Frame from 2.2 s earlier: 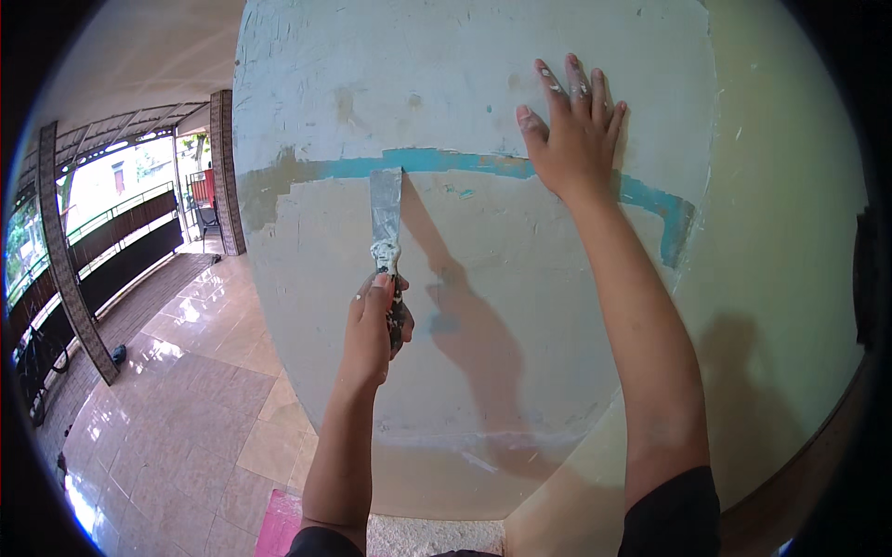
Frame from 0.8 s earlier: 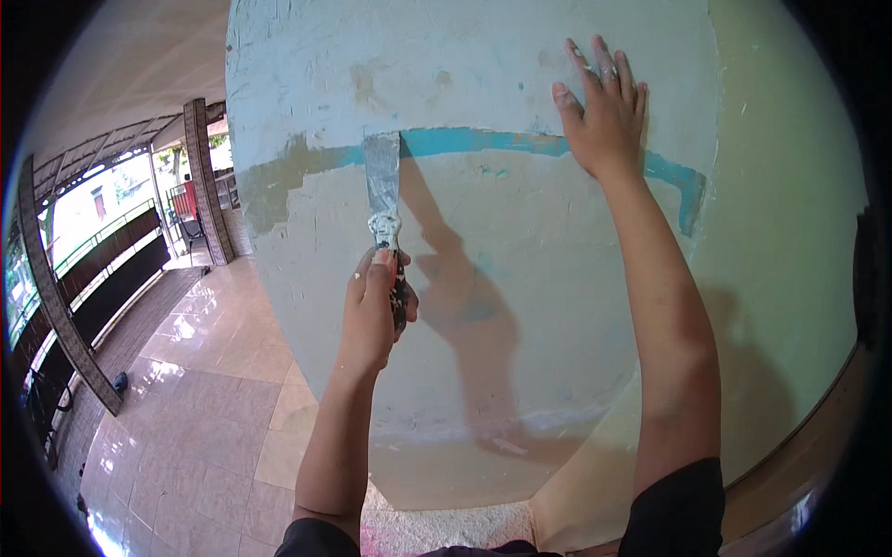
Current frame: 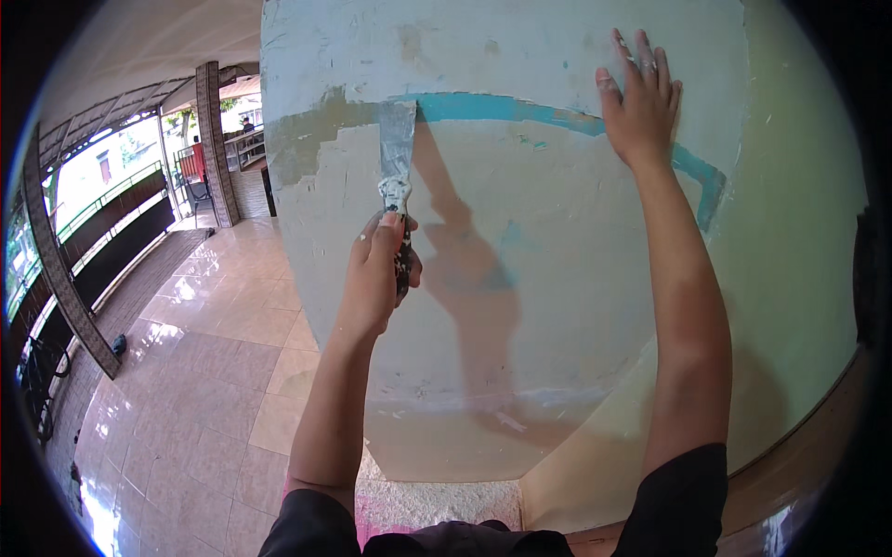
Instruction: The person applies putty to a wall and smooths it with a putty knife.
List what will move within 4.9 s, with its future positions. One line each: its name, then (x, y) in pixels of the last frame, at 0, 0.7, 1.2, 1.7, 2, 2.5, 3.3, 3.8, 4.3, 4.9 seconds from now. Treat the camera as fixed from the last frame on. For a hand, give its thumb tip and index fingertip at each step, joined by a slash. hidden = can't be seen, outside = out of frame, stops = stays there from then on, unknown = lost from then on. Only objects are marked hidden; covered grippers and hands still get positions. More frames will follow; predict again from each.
putty knife with black and orange handle: (396, 192) (375, 185) (367, 187) (314, 213) (306, 201) (316, 206) (325, 194) (299, 197) (288, 206) (305, 203)
left hand: (388, 210)/(413, 227) (365, 206)/(391, 222) (357, 207)/(384, 222) (304, 233)/(332, 241) (294, 219)/(324, 230) (305, 224)/(332, 237) (313, 212)/(339, 229) (285, 217)/(315, 230) (275, 219)/(304, 232) (291, 218)/(319, 234)

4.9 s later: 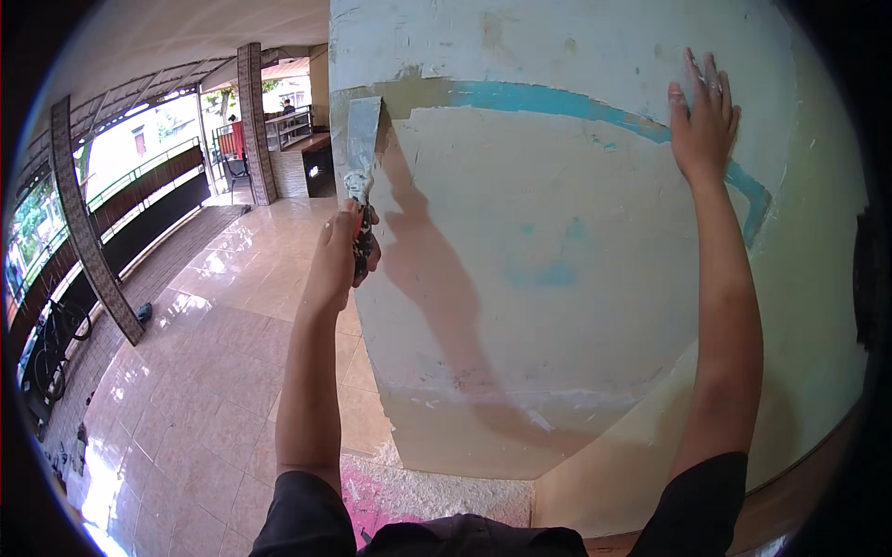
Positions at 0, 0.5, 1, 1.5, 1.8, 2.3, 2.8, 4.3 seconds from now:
putty knife with black and orange handle: (358, 182) (362, 172) (372, 169) (305, 174) (316, 163) (401, 138) (497, 137) (691, 195)
left hand: (342, 197)/(369, 216) (350, 187)/(377, 211) (358, 182)/(383, 210) (292, 187)/(316, 213) (297, 174)/(313, 204) (384, 146)/(380, 186) (480, 141)/(459, 180) (694, 205)/(677, 226)

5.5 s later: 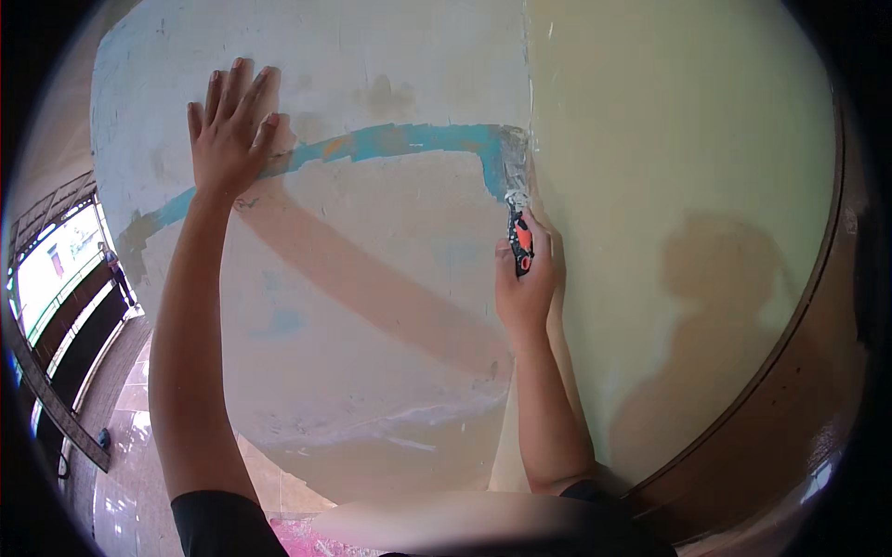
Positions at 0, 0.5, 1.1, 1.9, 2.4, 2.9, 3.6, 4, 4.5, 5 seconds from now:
putty knife with black and orange handle: (517, 199) (522, 191) (511, 190) (478, 199) (462, 205) (448, 205) (440, 197) (404, 210) (379, 206) (360, 210)
right hand: (506, 244)/(528, 212) (507, 235)/(529, 203) (502, 236)/(522, 201) (469, 248)/(486, 212) (456, 250)/(473, 215) (437, 255)/(460, 214) (425, 251)/(449, 214) (397, 258)/(423, 220) (369, 262)/(394, 224) (348, 268)/(375, 228)

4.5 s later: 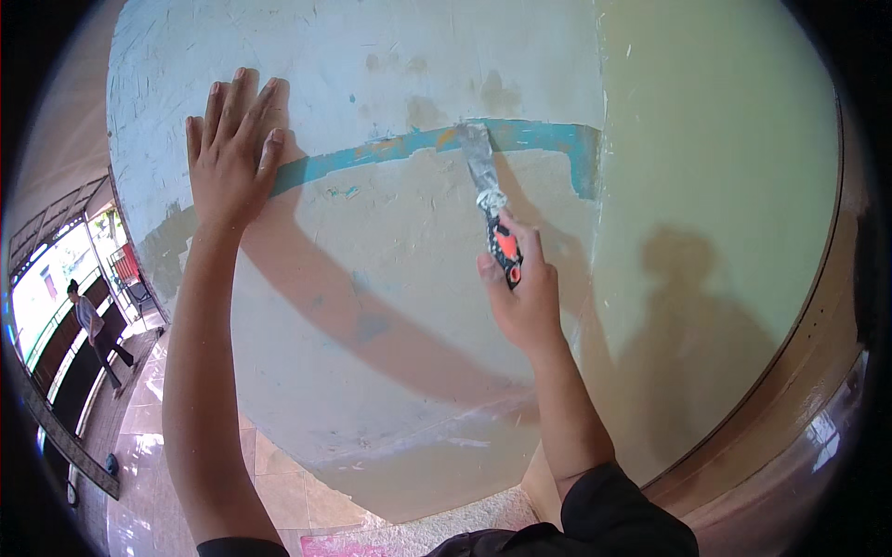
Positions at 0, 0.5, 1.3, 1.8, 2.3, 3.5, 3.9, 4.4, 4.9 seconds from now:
putty knife with black and orange handle: (492, 202) (473, 205) (434, 217) (411, 229) (404, 224) (362, 233) (480, 218) (423, 222) (459, 196)
right hand: (485, 258)/(506, 220) (464, 265)/(487, 224) (423, 281)/(447, 232) (397, 293)/(423, 242) (389, 293)/(414, 245) (355, 303)/(378, 253) (467, 270)/(495, 231) (411, 290)/(428, 234) (435, 253)/(452, 211)

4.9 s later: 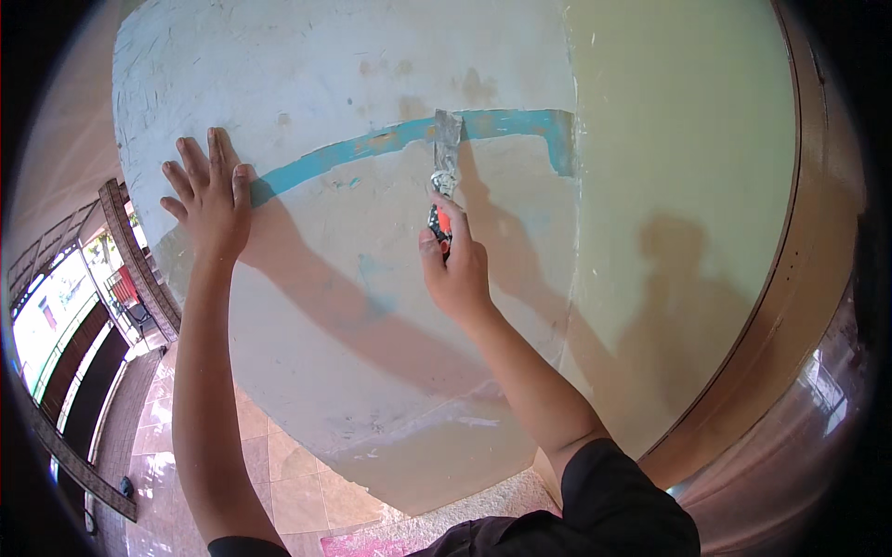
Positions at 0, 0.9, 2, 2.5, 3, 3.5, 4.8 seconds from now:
putty knife with black and orange handle: (443, 182) (559, 153) (423, 153) (304, 219) (247, 291) (196, 319) (196, 302)
left hand: (241, 166)/(216, 131) (371, 152)/(357, 100) (230, 211)/(210, 167) (290, 258)/(255, 219) (263, 307)/(286, 300) (200, 334)/(222, 330) (194, 321)/(221, 323)
right hand: (426, 235)/(438, 196) (543, 184)/(553, 161) (457, 174)/(447, 145) (335, 250)/(345, 209) (320, 340)/(285, 296) (298, 88)/(296, 47) (310, 83)/(303, 44)

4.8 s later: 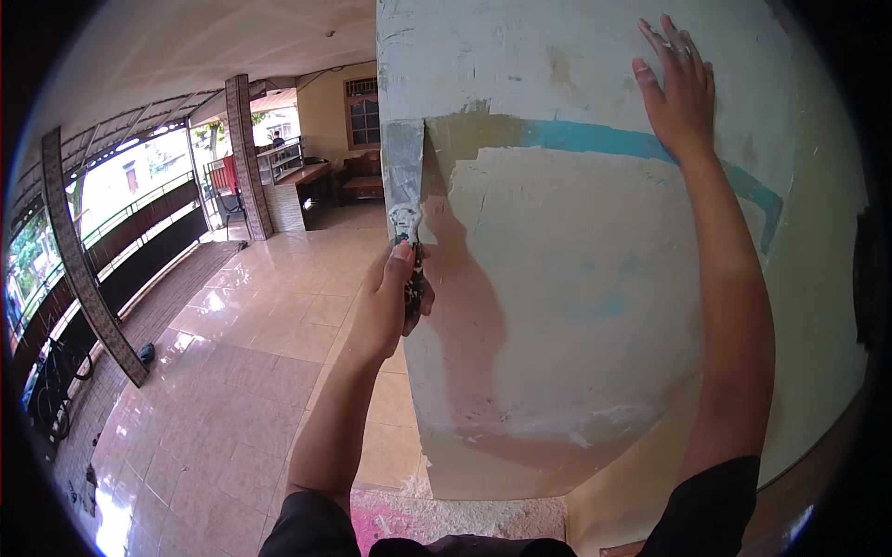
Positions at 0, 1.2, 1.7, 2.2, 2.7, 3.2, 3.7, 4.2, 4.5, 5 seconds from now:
putty knife with black and orange handle: (406, 220) (409, 215) (428, 225) (440, 216) (396, 213) (389, 230) (350, 285) (360, 245) (365, 246) (373, 277)
left hand: (399, 242)/(425, 257) (404, 237)/(430, 257) (422, 240)/(447, 262) (437, 238)/(457, 262) (384, 238)/(416, 254) (378, 252)/(408, 274) (355, 310)/(365, 304) (362, 276)/(352, 251) (366, 277)/(353, 248) (374, 312)/(362, 283)

